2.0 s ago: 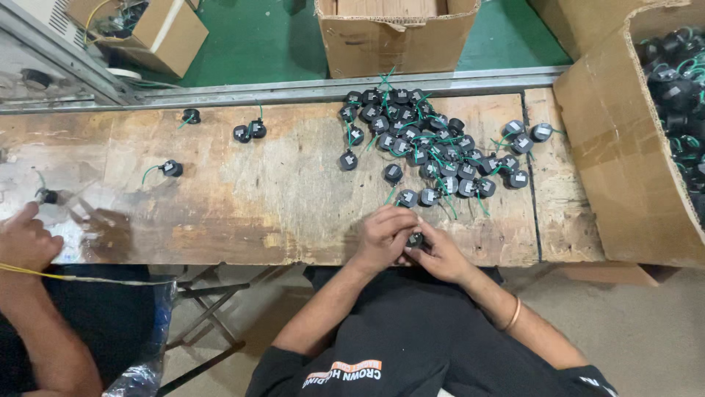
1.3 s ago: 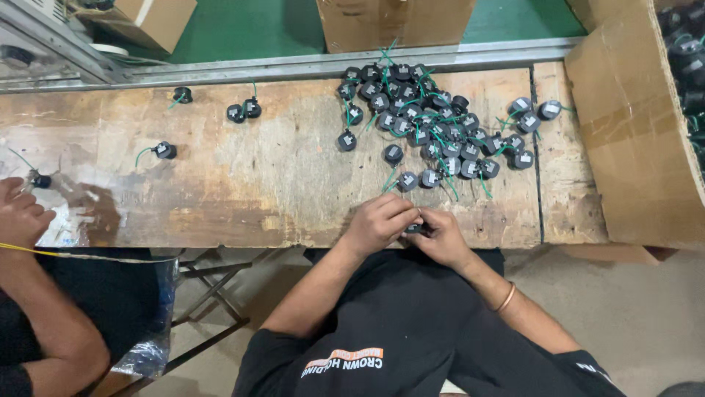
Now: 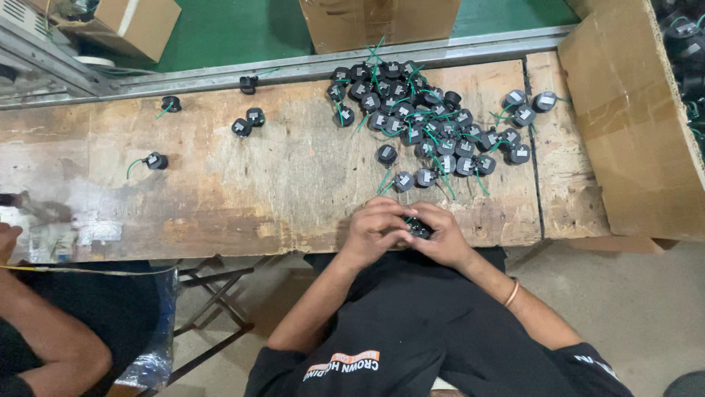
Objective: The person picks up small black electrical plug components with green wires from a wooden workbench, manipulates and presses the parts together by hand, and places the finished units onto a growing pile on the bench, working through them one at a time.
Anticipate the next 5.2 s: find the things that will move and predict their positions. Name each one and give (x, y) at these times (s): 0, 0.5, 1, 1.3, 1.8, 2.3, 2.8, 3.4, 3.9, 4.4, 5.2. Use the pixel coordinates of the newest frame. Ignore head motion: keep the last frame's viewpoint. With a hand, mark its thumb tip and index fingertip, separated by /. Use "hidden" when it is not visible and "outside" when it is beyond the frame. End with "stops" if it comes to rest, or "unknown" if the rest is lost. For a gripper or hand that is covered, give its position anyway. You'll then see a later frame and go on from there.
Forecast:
black plug with green wire: (418, 228) (417, 220) (424, 215) (427, 210) (429, 219) (444, 228) (447, 218) (433, 229) (458, 214) (444, 207) (451, 204)
black plug with green wire: (387, 154) (391, 151) (311, 150) (356, 189) (419, 223) (425, 223) (431, 205) hidden hidden hidden hidden
black plug with green wire: (403, 181) (403, 181) (403, 181) (403, 181) (403, 181) (403, 181) (380, 190) (415, 217) (441, 210) (430, 203) (442, 196)
black plug with green wire: hidden hidden hidden hidden hidden hidden (393, 125) (393, 125) (393, 123) (359, 170) (428, 216)
left hand: (408, 237)/(402, 228) (374, 176)/(403, 161) (326, 167)/(322, 148) (363, 180)/(357, 172) (410, 229)/(410, 223) (364, 182)/(369, 163) (381, 181)/(381, 168) (415, 210)/(408, 203) (393, 127)/(385, 104) (372, 177)/(366, 162) (422, 213)/(417, 205)
right hand: (402, 239)/(405, 218) (408, 231)/(406, 197) (414, 224)/(410, 214) (412, 226)/(412, 197) (411, 235)/(410, 209) (413, 233)/(430, 226) (423, 224)/(419, 191) (408, 229)/(412, 203) (441, 222)/(434, 200) (430, 212)/(423, 189) (440, 204)/(429, 185)

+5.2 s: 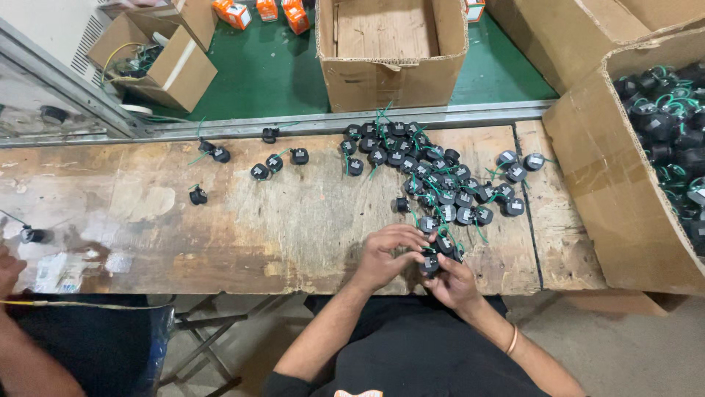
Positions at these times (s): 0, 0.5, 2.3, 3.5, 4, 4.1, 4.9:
black plug with green wire: (426, 224) (426, 224) (427, 224) (429, 258) (424, 262) stops
left hand: (424, 259)/(420, 251) (401, 220)/(415, 203) (420, 227)/(408, 204) (425, 240)/(425, 235) (413, 256)/(421, 250) (414, 252)/(419, 245) (425, 261)/(413, 251)
right hand: (442, 252)/(430, 233) (436, 266)/(428, 240) (635, 170)/(646, 156) (414, 265)/(422, 225) (417, 273)/(426, 219) (417, 274)/(425, 220) (417, 273)/(422, 229)

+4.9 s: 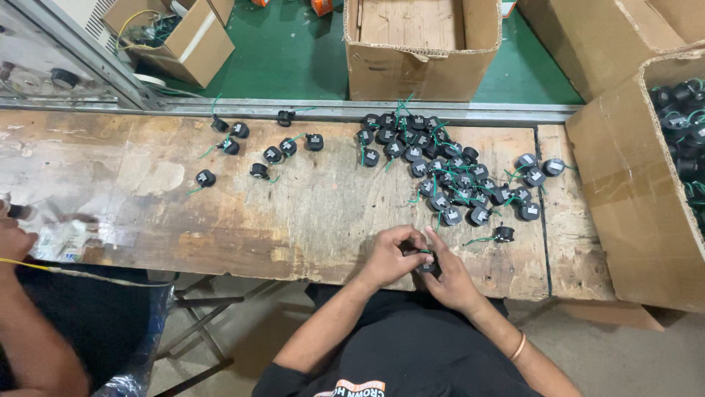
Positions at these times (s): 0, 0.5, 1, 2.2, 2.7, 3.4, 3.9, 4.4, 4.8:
black plug with green wire: (428, 265) (432, 269) (433, 274) (435, 278) hidden hidden hidden hidden hidden
black plug with green wire: (438, 202) (438, 202) (439, 200) (393, 216) (426, 272) (422, 271) (432, 265) (433, 261) (441, 261)
black plug with green wire: (370, 158) (370, 158) (370, 158) (370, 158) (370, 158) (370, 158) (370, 158) (370, 156) (366, 185)
left hand: (431, 259)/(420, 247) (419, 237)/(418, 220) (431, 243)/(440, 210) (408, 220)/(398, 215) (432, 257)/(432, 247) (427, 266)/(419, 257) (435, 260)/(431, 248) (386, 172)/(378, 145) (361, 177)/(366, 169)
right hand: (421, 270)/(430, 227) (419, 270)/(419, 261) (419, 278)/(420, 268) (421, 275)/(422, 286) (408, 280)/(410, 262) (414, 280)/(416, 264) (419, 269)/(420, 250) (420, 271)/(424, 241) (423, 261)/(423, 249)

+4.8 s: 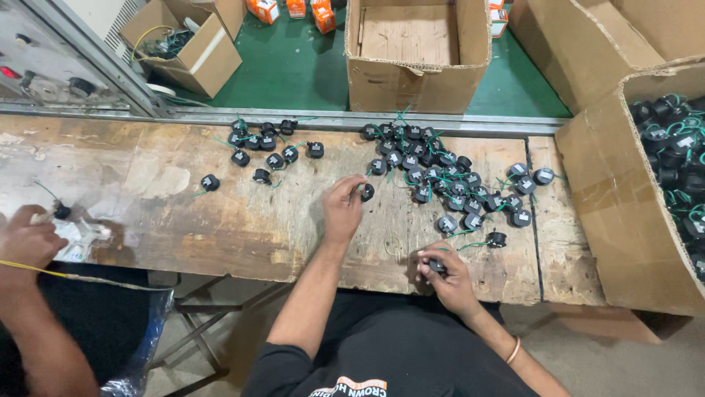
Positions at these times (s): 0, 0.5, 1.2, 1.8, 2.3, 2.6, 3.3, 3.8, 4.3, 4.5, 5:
black plug with green wire: (365, 192) (424, 269) (442, 273) (441, 276) (452, 272) (447, 272) (457, 271) (452, 273) (453, 276) (451, 278) (450, 271)
black plug with green wire: (378, 167) (378, 167) (378, 167) (380, 194) (426, 251) (422, 252) (433, 257) (446, 259) stops
cluster of black plugs with green wires: (263, 147) (263, 147) (263, 147) (263, 147) (263, 147) (263, 147) (263, 147) (278, 143) (375, 187) stops
black plug with green wire: hidden hidden hidden hidden hidden hidden hidden hidden (369, 217) (366, 220) (307, 219)
left hand: (360, 185)/(365, 177) (417, 258)/(429, 253) (395, 229)/(388, 227) (382, 186)/(384, 181) (436, 236)/(437, 229) (426, 257)/(421, 251) (354, 224)/(350, 213) (297, 131)/(269, 111) (379, 185)/(365, 154) (373, 231)/(359, 218) (313, 217)/(311, 205)
right hand: (419, 267)/(419, 255) (414, 282)/(416, 247) (413, 275)/(430, 266) (412, 278)/(413, 253) (424, 273)/(429, 250) (421, 273)/(428, 250) (443, 280)/(437, 258) (438, 284)/(429, 267) (439, 290)/(430, 271) (439, 291)/(429, 273) (438, 282)/(430, 265)

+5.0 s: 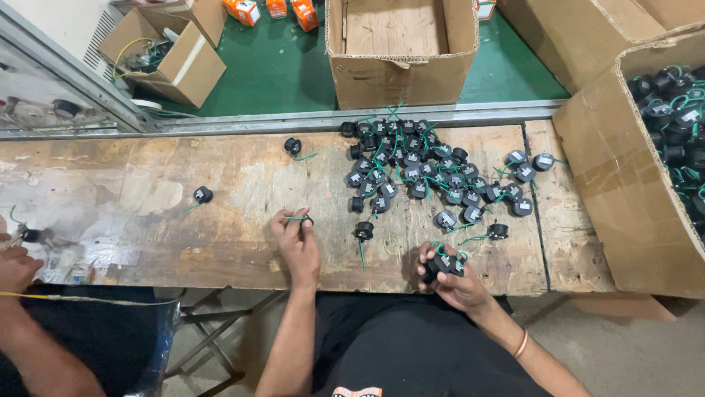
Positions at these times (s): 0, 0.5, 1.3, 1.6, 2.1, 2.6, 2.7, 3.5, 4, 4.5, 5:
black plug with green wire: (454, 265) (456, 265) (458, 268) (461, 257) (459, 258) (461, 255) (461, 254) (462, 261) (474, 271) hidden hidden
black plug with green wire: (441, 261) (444, 253) (445, 256) (447, 245) (444, 249) (446, 246) (446, 246) (450, 245) (466, 255) hidden hidden
black plug with green wire: (305, 223) (429, 270) (428, 269) (430, 254) (426, 257) (430, 255) (430, 255) (432, 245) hidden hidden hidden
black plug with green wire: (363, 230) (363, 230) (363, 230) (363, 230) (368, 240) (357, 245) (329, 229) (429, 263) (439, 259) hidden hidden
black plug with green wire: (356, 204) (356, 204) (356, 204) (356, 204) (356, 204) (356, 204) (356, 204) (356, 204) (356, 204) (359, 208) (345, 227)
left hand: (311, 220)/(308, 208) (428, 259)/(434, 249) (414, 268)/(411, 255) (346, 231)/(346, 213) (375, 245)/(367, 228) (364, 250)/(358, 235) (338, 232)/(334, 218) (412, 264)/(412, 257) (369, 232)/(358, 224) (370, 220)/(362, 202) (360, 230)/(357, 220)
right hand: (442, 278)/(433, 260) (438, 272)/(430, 245) (439, 279)/(434, 253) (448, 259)/(435, 228) (446, 262)/(430, 235) (453, 258)/(436, 232) (453, 258)/(435, 233) (437, 269)/(440, 236) (443, 272)/(454, 245) (663, 161)/(684, 153) (407, 273)/(406, 236)

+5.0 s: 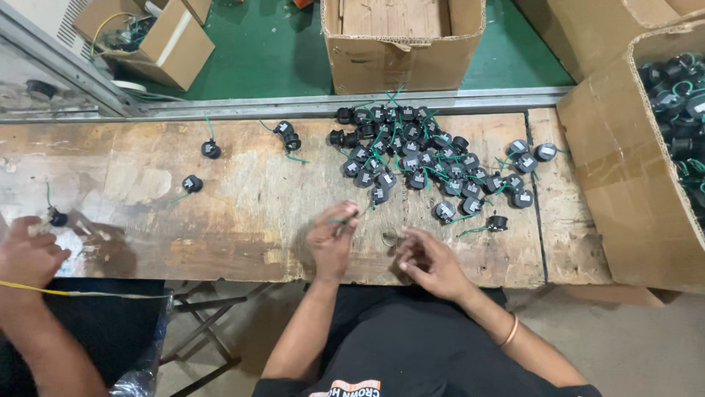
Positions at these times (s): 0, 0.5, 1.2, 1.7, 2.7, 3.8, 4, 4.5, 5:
black plug with green wire: (342, 219) (418, 248) (425, 244) (420, 257) (425, 246) (429, 250) (429, 250) (430, 246) (432, 253)
black plug with green wire: (379, 194) (379, 194) (368, 220) (409, 259) (410, 249) (420, 256) (420, 255) (421, 250) (426, 261)
left hand: (356, 219)/(354, 210) (409, 256)/(408, 245) (365, 213)/(371, 203) (411, 247)/(395, 240) (407, 242)/(410, 234) (62, 349)/(16, 358) (133, 288)/(93, 281) (497, 261)/(576, 251) (307, 222)/(299, 210)
right hand: (403, 263)/(404, 226) (405, 259)/(407, 244) (407, 258)/(412, 225) (401, 268)/(405, 247) (401, 264)/(406, 235) (400, 265)/(418, 248) (399, 264)/(417, 244) (409, 254)/(415, 237) (402, 264)/(416, 257)

